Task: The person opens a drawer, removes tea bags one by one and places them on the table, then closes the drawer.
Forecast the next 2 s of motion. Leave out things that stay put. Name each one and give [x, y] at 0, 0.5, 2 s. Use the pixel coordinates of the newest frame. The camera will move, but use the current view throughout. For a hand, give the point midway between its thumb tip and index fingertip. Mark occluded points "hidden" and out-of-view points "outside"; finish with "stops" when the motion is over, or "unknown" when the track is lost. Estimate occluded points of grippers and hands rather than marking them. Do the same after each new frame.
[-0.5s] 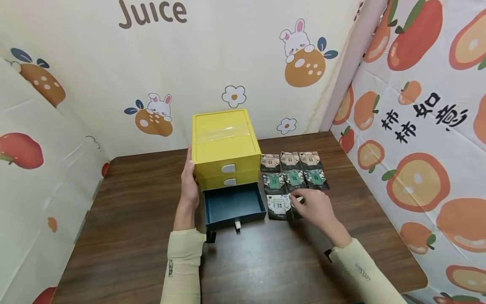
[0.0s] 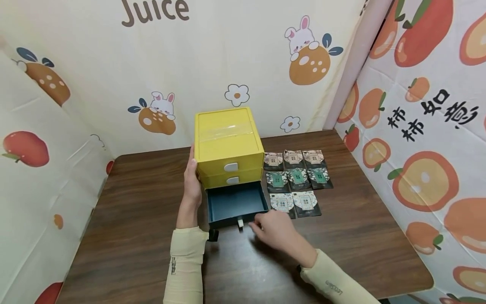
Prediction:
dark teal drawer with pull tab: [238, 205] [237, 204] [233, 191]
right hand: [255, 229] [242, 234] [236, 205]

